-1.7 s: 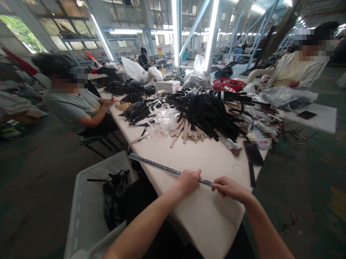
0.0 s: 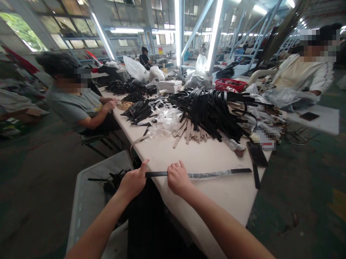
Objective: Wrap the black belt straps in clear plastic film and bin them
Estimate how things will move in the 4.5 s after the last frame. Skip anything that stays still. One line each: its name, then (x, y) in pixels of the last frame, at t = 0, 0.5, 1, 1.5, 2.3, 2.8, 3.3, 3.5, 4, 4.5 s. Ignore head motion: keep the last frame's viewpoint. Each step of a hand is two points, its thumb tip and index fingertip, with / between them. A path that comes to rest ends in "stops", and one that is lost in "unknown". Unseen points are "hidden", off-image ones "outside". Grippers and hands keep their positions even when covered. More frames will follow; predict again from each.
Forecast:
black belt strap in clear film: (190, 176) (190, 169) (193, 174) (192, 165) stops
black belt strap: hidden hidden hidden hidden (210, 123) (210, 154) (210, 201) (211, 206) (212, 217) (211, 217)
clear plastic film sleeve: hidden hidden hidden hidden (163, 119) (183, 146) (185, 167) (186, 167) (180, 162) (180, 163)
left hand: (146, 172)/(147, 162) (153, 165)/(153, 155) (207, 176)/(208, 177) (206, 167)/(205, 158) (167, 123)/(165, 123) (188, 160)/(186, 160) (195, 182)/(196, 187) (195, 184)/(195, 188) (191, 176)/(190, 180) (191, 175)/(192, 179)
right hand: (171, 175)/(169, 173) (228, 176)/(226, 175) (241, 179)/(235, 167) (214, 133)/(214, 134) (216, 145)/(213, 143) unknown

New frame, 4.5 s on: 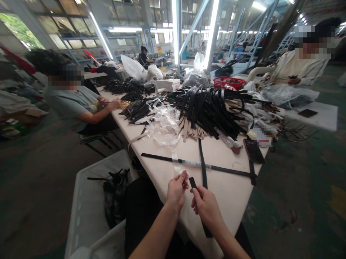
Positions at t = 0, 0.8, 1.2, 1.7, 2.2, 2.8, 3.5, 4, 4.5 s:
black belt strap: (205, 212) (204, 210) (208, 218) (214, 213) (216, 210) (219, 204) (226, 209) (218, 200) (209, 194)
clear plastic film sleeve: (176, 160) (175, 159) (176, 160) (179, 162) (176, 164) (169, 166) (180, 165) (184, 175) (174, 181)
left hand: (186, 171)/(187, 176) (185, 170)/(186, 174) (189, 174)/(191, 183) (191, 180)/(193, 193) (193, 186)/(195, 200) (190, 185)/(194, 197) (213, 198)/(218, 212) (224, 204)/(230, 222) (202, 189)/(200, 188)
right hand: (192, 188)/(190, 195) (191, 186)/(190, 195) (190, 185)/(189, 193) (197, 190)/(197, 200) (201, 194)/(203, 206) (210, 200)/(214, 209) (231, 214)/(233, 222) (234, 211)/(240, 223) (231, 202)/(234, 211)

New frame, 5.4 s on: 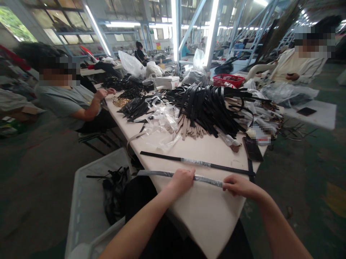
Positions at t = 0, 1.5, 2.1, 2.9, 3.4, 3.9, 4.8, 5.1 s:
black belt strap: (199, 178) (187, 174) (187, 167) stops
clear plastic film sleeve: (181, 176) (203, 175) (211, 169) (201, 168) (194, 167) stops
black belt strap: hidden hidden hidden hidden (195, 118) (201, 132) (205, 222) (205, 227)
clear plastic film sleeve: hidden hidden hidden hidden (170, 140) (171, 139) (174, 168) (169, 171)
left hand: (192, 179)/(194, 177) (141, 170)/(142, 172) (154, 162)/(160, 152) (198, 171)/(198, 162) (169, 147)/(169, 143) (174, 150)/(177, 147) (182, 185)/(188, 179) (175, 183)/(183, 177)
right hand: (218, 187)/(221, 193) (177, 172)/(174, 166) (229, 174)/(222, 164) (221, 169)/(217, 157) (199, 124)/(201, 123) (220, 144)/(215, 142) (186, 186)/(188, 191) (189, 189)/(190, 194)

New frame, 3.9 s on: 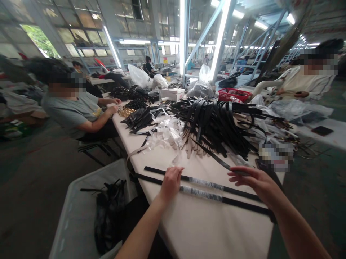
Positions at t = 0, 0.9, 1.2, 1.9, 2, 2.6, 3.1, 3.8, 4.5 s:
black belt strap: (214, 155) outside outside outside outside outside outside outside outside
clear plastic film sleeve: (178, 160) (182, 200) (175, 203) (172, 196) (168, 191) (170, 186) (175, 200) (178, 197) (178, 207)
left hand: (181, 174)/(185, 170) (191, 225)/(199, 219) (182, 221)/(192, 214) (160, 198)/(168, 188) (156, 191)/(163, 181) (164, 187)/(166, 180) (201, 223)/(202, 228) (207, 230)/(207, 239) (203, 225)/(203, 230)
right hand: (238, 174)/(231, 170) (198, 232)/(199, 235) (201, 235)/(201, 240) (210, 239)/(213, 243) (214, 238)/(216, 242) (218, 232)/(213, 235) (204, 242)/(203, 244) (207, 236)/(208, 247) (213, 232)/(208, 239)

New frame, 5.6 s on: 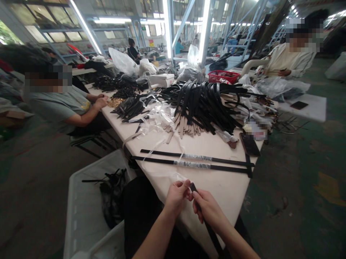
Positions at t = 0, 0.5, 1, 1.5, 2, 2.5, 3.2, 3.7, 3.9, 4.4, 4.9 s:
black belt strap: (212, 235) (219, 216) (221, 211) (218, 203) (213, 195) (203, 187) (201, 180) (198, 181) (197, 181) (180, 168) (177, 167)
clear plastic film sleeve: (165, 176) (167, 172) (163, 167) (164, 164) (164, 167) (167, 171) (170, 171) (174, 175) (192, 180) (184, 168) (187, 165)
left hand: (189, 181)/(189, 190) (187, 183)/(187, 193) (190, 184)/(193, 198) (190, 182)/(194, 196) (194, 182)/(198, 197) (209, 194)/(207, 208) (205, 182)/(203, 182) (205, 186)/(204, 182) (169, 177)/(173, 172) (140, 175)/(143, 174) (154, 175)/(157, 173)
right hand: (193, 191)/(191, 200) (200, 199)/(202, 211) (204, 194)/(205, 205) (208, 196)/(210, 205) (210, 194)/(212, 203) (212, 192)/(214, 200) (211, 184)/(214, 191) (211, 185)/(215, 191) (230, 184)/(233, 190) (223, 168)/(228, 173) (218, 163)/(219, 158)

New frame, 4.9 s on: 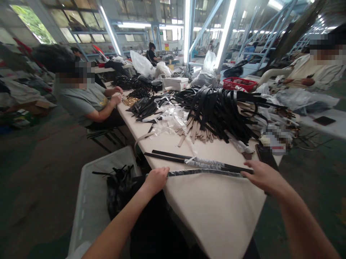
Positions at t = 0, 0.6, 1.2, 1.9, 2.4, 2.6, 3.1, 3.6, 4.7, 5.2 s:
black belt strap: (189, 172) (188, 185) (179, 179) (202, 175) (200, 166) (202, 170) stops
clear plastic film sleeve: (199, 171) (212, 183) (217, 184) (214, 179) (206, 168) (208, 171) stops
black belt strap: hidden hidden hidden hidden hidden hidden (206, 114) (200, 121) (228, 148) (227, 149)
clear plastic film sleeve: hidden hidden hidden hidden hidden hidden (194, 143) (189, 135) (188, 157) (188, 166)
left hand: (167, 177)/(169, 175) (147, 186)/(150, 186) (125, 175)/(125, 176) (238, 191)/(237, 188) (212, 172)/(213, 170) (209, 173)/(212, 160) (197, 153)/(195, 149) (193, 144)/(191, 145) (197, 169)/(193, 170) (203, 179)/(203, 183)
right hand: (235, 174)/(235, 168) (168, 187)/(165, 177) (200, 180)/(200, 182) (248, 190)/(243, 167) (268, 178)/(263, 168) (254, 180)/(251, 164) (214, 131)/(215, 130) (223, 139)/(220, 138) (207, 181)/(203, 188) (207, 183)/(206, 190)

